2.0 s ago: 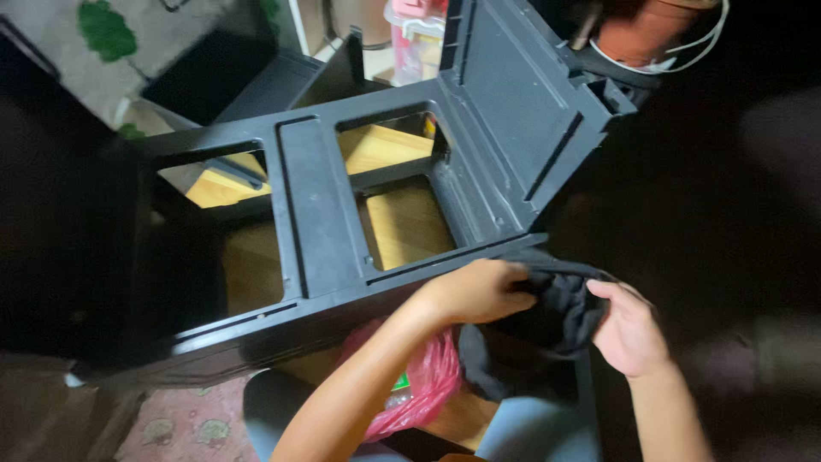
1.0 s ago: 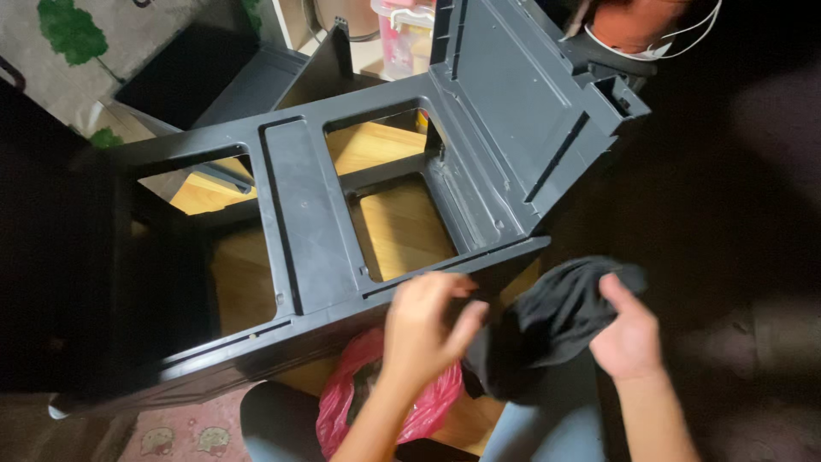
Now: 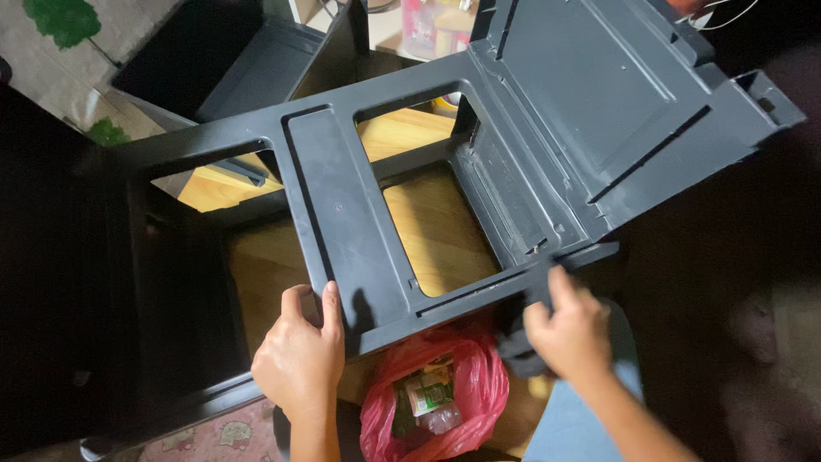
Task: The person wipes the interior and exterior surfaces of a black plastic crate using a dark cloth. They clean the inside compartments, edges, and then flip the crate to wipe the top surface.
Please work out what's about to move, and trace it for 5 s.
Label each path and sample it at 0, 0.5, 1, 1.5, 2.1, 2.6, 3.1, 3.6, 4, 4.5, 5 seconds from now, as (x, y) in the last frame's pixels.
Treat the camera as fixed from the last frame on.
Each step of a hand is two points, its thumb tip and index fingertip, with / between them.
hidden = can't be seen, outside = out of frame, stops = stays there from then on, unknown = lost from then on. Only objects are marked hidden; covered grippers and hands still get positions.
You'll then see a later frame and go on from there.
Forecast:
dark cloth: (531, 321) (550, 334) (436, 331) (578, 319) (452, 321) (556, 286) (477, 332) (510, 303) (498, 323) (529, 235) (510, 208)
left hand: (331, 286)/(307, 297) (332, 287)/(312, 296) (332, 287)/(315, 297) (332, 289)/(314, 296) (329, 290)/(315, 300) (332, 289)/(317, 302) (329, 291)/(316, 303) (330, 289)/(319, 307) (324, 277)/(299, 290) (311, 167)/(297, 189) (309, 171)/(296, 195)
right hand: (540, 300)/(551, 266) (583, 287)/(589, 257) (439, 359)/(446, 335) (595, 292)/(604, 289) (464, 348)/(471, 331) (554, 306)/(566, 320) (491, 338)/(505, 343) (516, 325)/(531, 333) (523, 272)/(545, 287) (521, 140)/(526, 125) (494, 111)/(504, 106)

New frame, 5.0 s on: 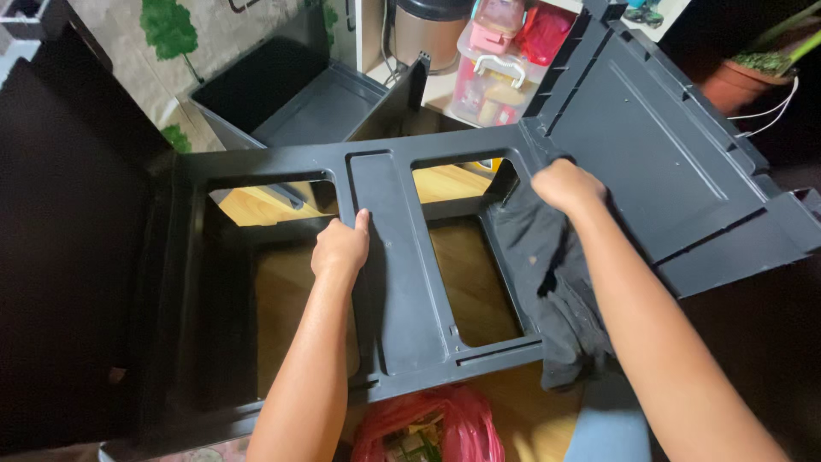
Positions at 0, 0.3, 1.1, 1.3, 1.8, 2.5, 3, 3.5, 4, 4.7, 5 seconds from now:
dark cloth: (552, 272) (563, 286) (541, 259) (491, 205) (530, 272) (472, 204) (464, 210) (429, 170) (443, 205) (441, 233) (461, 299)
right hand: (547, 179)/(554, 174) (558, 210)/(564, 208) (520, 164)/(528, 153) (504, 141)/(513, 135) (540, 214)/(548, 197) (465, 151)/(470, 135) (487, 167)/(487, 145) (421, 179)/(442, 150) (440, 170)/(461, 155) (438, 232)/(430, 204) (474, 319)/(460, 293)

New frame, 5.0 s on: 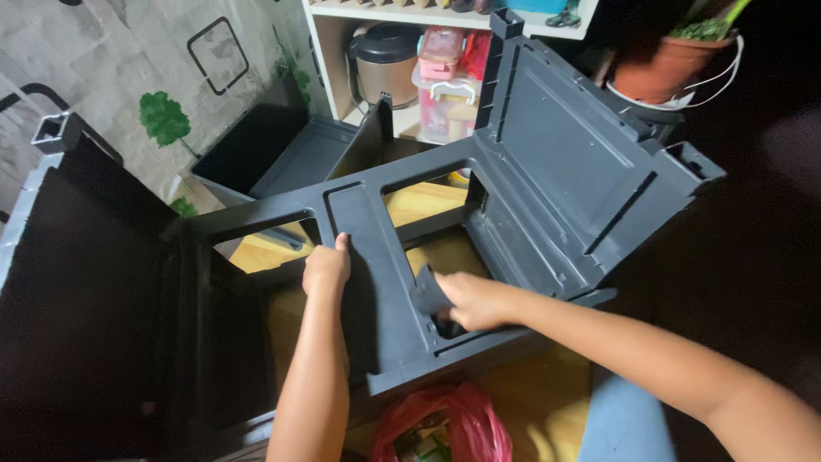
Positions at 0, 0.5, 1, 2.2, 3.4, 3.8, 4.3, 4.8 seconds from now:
dark cloth: (431, 298) (518, 281) (490, 242) (404, 187) (349, 187) (336, 198) (394, 203) (370, 204)
right hand: (446, 314)/(430, 293) (542, 277)/(551, 265) (495, 200)/(502, 184) (333, 210)/(332, 196) (356, 197)/(354, 188) (354, 208)/(337, 199) (352, 208)/(339, 194) (383, 212)/(382, 209)

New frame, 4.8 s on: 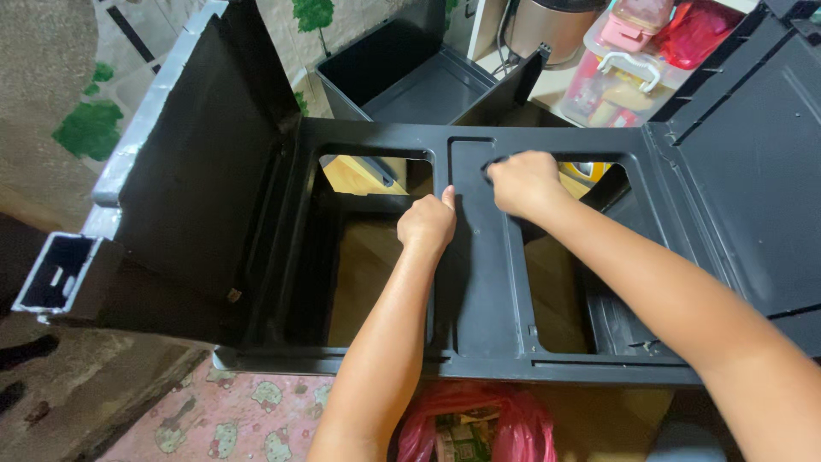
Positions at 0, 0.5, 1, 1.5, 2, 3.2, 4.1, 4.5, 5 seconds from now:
dark cloth: (494, 169) (493, 133) (462, 156) (474, 261) (520, 181) (522, 210) (631, 137) (476, 201) (513, 153)
left hand: (451, 185)/(437, 213) (452, 184)/(438, 211) (447, 181)/(435, 209) (442, 179)/(433, 206) stops
right hand: (506, 184)/(503, 180) (501, 152)/(489, 142) (477, 181)/(462, 166) (505, 281)/(475, 265) (464, 170)/(457, 150) (517, 178)/(494, 174) outside (468, 232)/(476, 196) (460, 163)/(466, 150)

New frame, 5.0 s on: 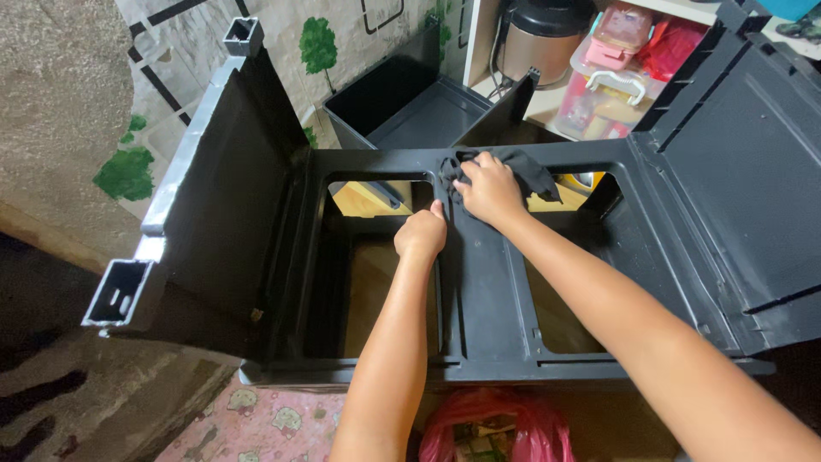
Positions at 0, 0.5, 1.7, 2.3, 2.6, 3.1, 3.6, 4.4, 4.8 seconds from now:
dark cloth: (507, 173) (489, 315) (585, 159) (436, 170) (381, 162) (482, 173) (504, 162) (492, 204) (506, 254)
left hand: (436, 201)/(430, 225) (436, 201)/(431, 227) (448, 209)/(434, 240) (454, 232)/(440, 243) (454, 232)/(444, 230) (460, 218)/(437, 245) (458, 213)/(438, 240) (453, 211)/(433, 237) (454, 209)/(435, 234)
right hand: (456, 185)/(462, 172) (489, 350)/(486, 325) (578, 143)/(595, 134) (354, 168)/(354, 147) (308, 168)/(311, 151) (503, 154)/(497, 143) (503, 173)/(505, 155) (463, 177)/(481, 172) (476, 217)/(496, 214)

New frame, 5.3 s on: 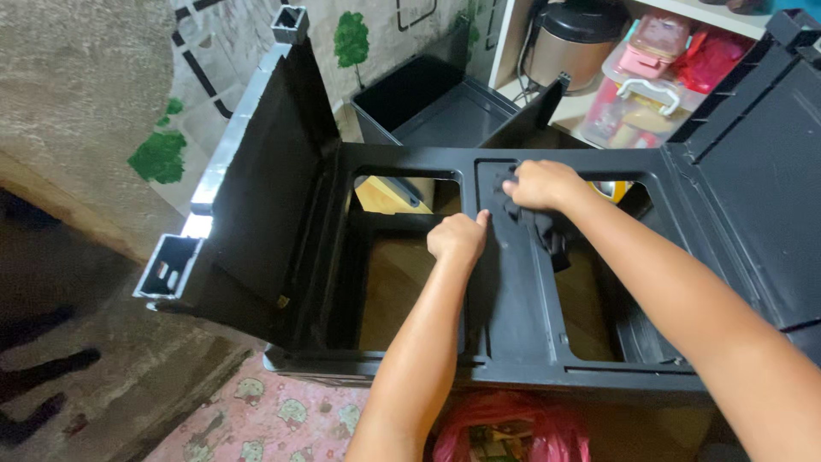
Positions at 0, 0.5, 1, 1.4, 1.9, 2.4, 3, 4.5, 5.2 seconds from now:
dark cloth: (541, 225) (550, 356) (497, 272) (482, 174) (510, 318) (486, 194) (508, 309) (493, 154) (420, 157)
left hand: (487, 211)/(464, 235) (490, 208)/(463, 231) (470, 200)/(458, 226) (460, 202)/(462, 231) (460, 202)/(458, 226) (460, 205)/(460, 234) (465, 202)/(459, 224) (491, 217)/(465, 237) (483, 235)/(478, 235)
right hand: (506, 186)/(521, 184) (547, 348)/(554, 339) (510, 288)/(508, 266) (492, 187)/(498, 165) (537, 339)/(531, 316) (497, 202)/(505, 192) (530, 336)/(526, 301) (499, 159)/(507, 151) (366, 182)/(350, 167)

